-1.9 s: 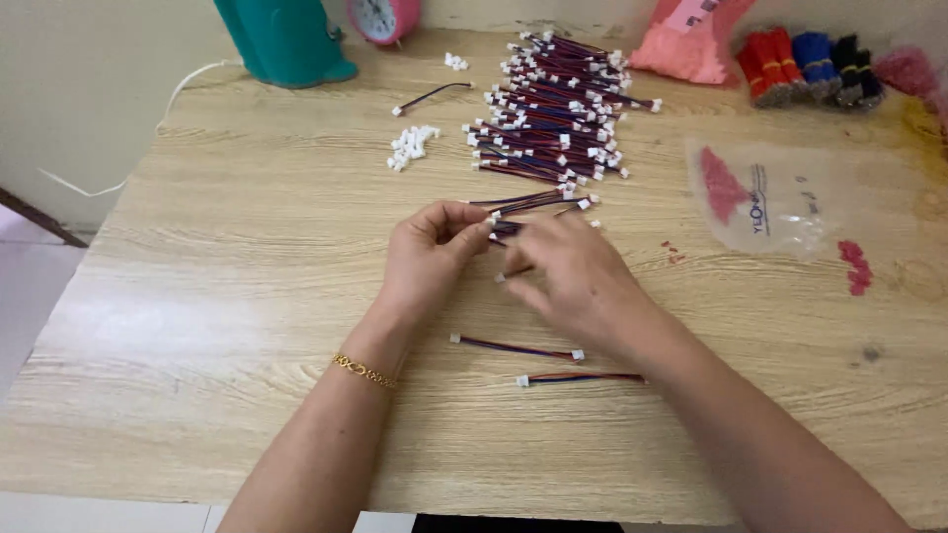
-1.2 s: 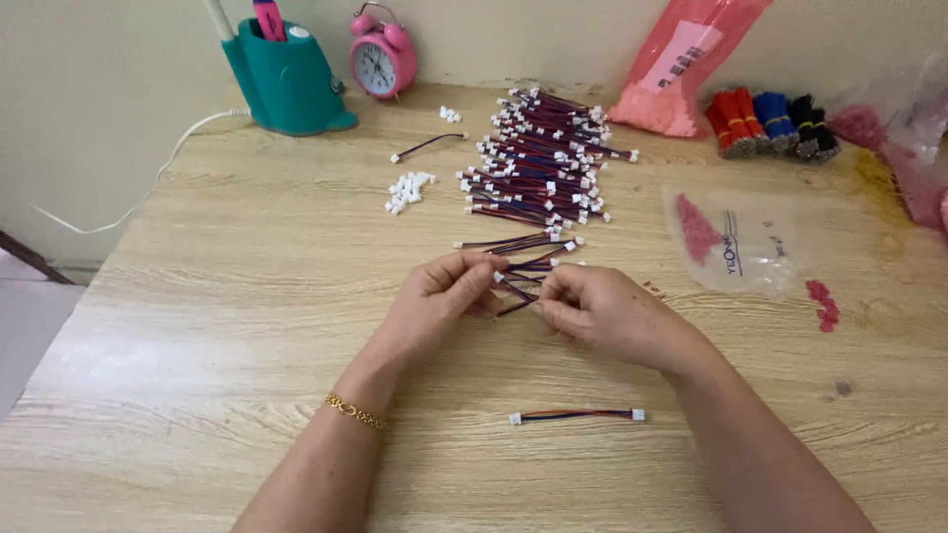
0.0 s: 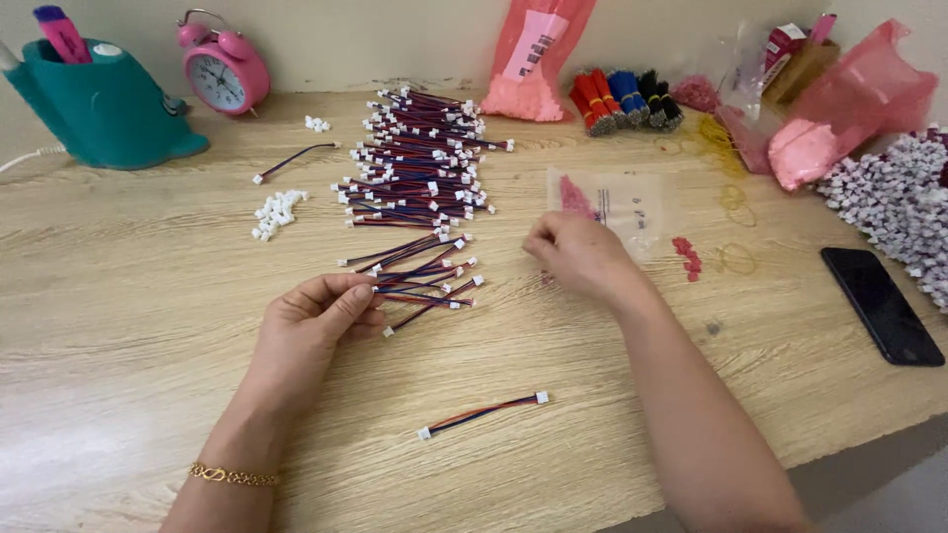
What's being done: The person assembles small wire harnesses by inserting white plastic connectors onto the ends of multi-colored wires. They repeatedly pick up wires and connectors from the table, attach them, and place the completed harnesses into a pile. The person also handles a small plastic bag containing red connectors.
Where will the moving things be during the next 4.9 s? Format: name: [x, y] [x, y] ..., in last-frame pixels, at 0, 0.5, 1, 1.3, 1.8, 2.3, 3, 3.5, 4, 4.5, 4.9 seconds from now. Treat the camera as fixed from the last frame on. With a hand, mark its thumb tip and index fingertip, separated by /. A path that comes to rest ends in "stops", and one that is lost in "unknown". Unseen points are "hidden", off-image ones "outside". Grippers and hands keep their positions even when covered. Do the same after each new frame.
right hand: [532, 249]/[532, 250] [529, 255]/[521, 241] [527, 252]/[520, 230] [526, 251]/[519, 233] [543, 247]/[537, 226] [543, 260]/[545, 255] [548, 257]/[554, 262] [537, 268]/[542, 266] [533, 266]/[533, 261] [512, 273]/[520, 273] [509, 276]/[517, 278]

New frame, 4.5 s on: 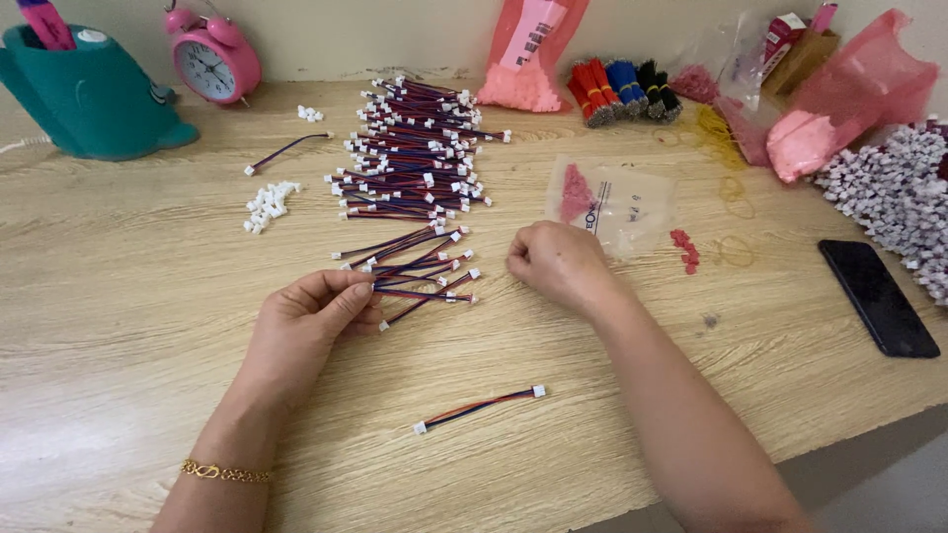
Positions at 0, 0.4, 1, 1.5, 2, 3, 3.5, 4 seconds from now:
multi-colored wire harness with white connectors: [422, 295] [423, 295] [425, 293] [412, 294] [417, 321] [427, 321] [412, 294] [381, 288]
right hand: [509, 267]/[517, 266] [506, 269]/[514, 272] [490, 253]/[493, 249] [416, 268]/[415, 270] [366, 268]/[370, 273] [365, 276]/[371, 279] [383, 264]/[384, 254] [375, 284]/[374, 265]

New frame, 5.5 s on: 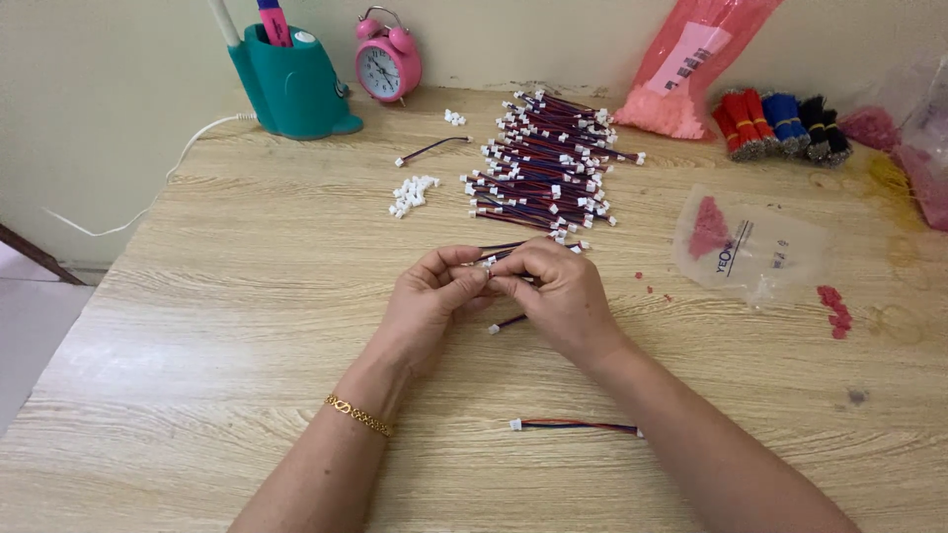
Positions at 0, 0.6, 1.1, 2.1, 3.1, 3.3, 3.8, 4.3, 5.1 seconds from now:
multi-colored wire harness with white connectors: [518, 275] [519, 275] [519, 277] [518, 279] [523, 280] [527, 277] [527, 279] [530, 278] [538, 278]
multi-colored wire harness with white connectors: [578, 425] [578, 425] [578, 425] [578, 425] [578, 425] [578, 425] [578, 425] [578, 425] [554, 424]
right hand: [490, 278]/[492, 275] [490, 277]/[492, 272] [492, 282]/[490, 279] [493, 285]/[493, 285] [497, 283]/[497, 281] [494, 281]/[492, 277] [492, 287]/[486, 277] [501, 285]/[492, 271] [553, 435]/[570, 414]

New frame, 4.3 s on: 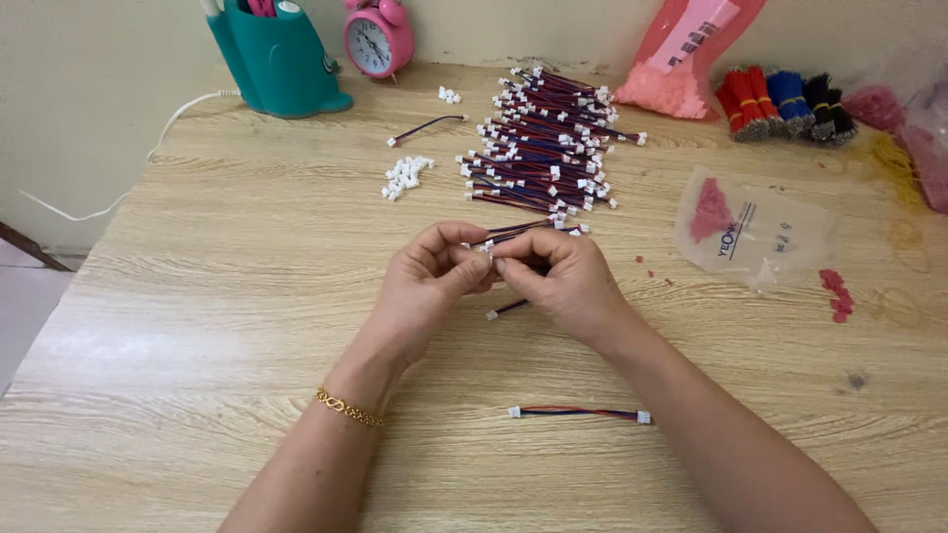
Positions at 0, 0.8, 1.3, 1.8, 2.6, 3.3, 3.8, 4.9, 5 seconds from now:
multi-colored wire harness with white connectors: [579, 410] [551, 410] [548, 283] [550, 290] [546, 271] [537, 264] [518, 261] stops
left hand: [488, 259]/[484, 235] [479, 261]/[477, 237] [514, 275]/[524, 272] [501, 285]/[506, 277] [476, 266]/[486, 253] [480, 261]/[487, 247] [480, 255]/[485, 240] [480, 255]/[474, 236] [479, 254]/[472, 234]
right hand: [498, 268]/[488, 253] [550, 420]/[568, 398] [559, 302]/[569, 298] [559, 304]/[557, 301] [671, 285]/[677, 283] [625, 280]/[627, 271] [529, 276]/[523, 259] [484, 260]/[486, 251] [483, 259]/[486, 251]

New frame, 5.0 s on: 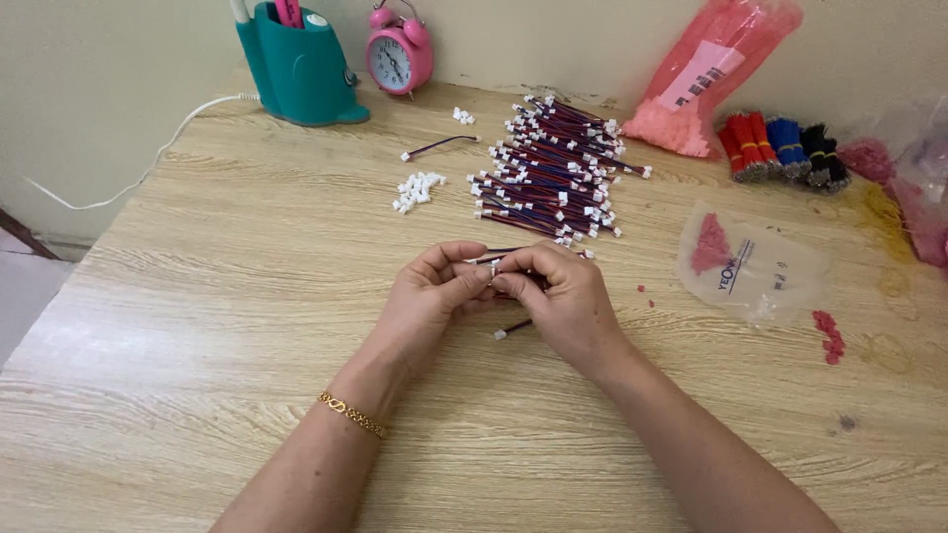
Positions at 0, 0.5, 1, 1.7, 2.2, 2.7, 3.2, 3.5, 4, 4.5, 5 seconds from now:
multi-colored wire harness with white connectors: [524, 275] [527, 276] [529, 276] [529, 279] [530, 277] [507, 271] [506, 273] [505, 273] [505, 273] [508, 273] [525, 287]
right hand: [493, 277]/[496, 269] [495, 275]/[497, 270] [499, 276]/[502, 270] [500, 282]/[501, 277] [497, 279]/[500, 272] [500, 276]/[497, 276] [498, 281]/[491, 282] [502, 282]/[494, 281] [502, 282]/[492, 283] [503, 283]/[494, 285] [506, 293]/[498, 288]

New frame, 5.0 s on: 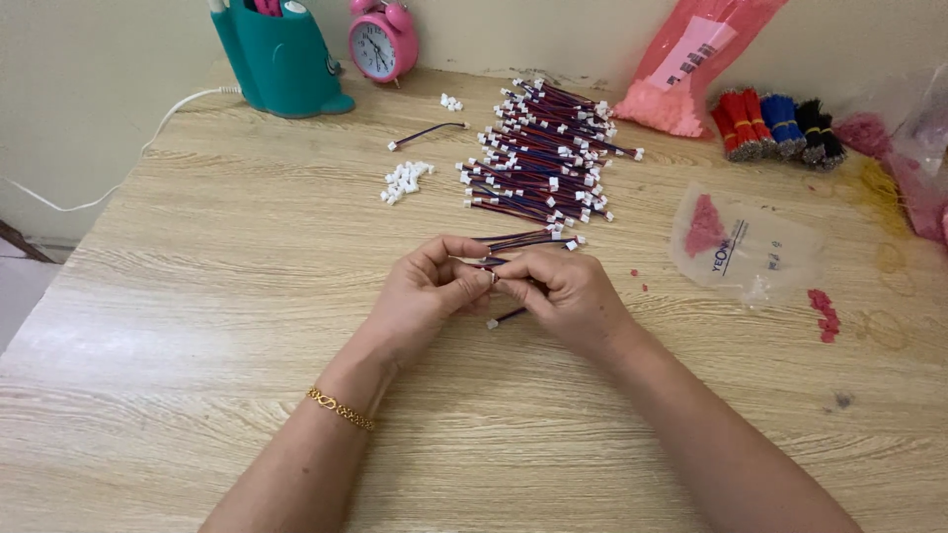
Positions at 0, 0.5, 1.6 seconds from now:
right hand: [497, 282]/[488, 278] [497, 277]/[490, 270] [518, 271]/[507, 256]

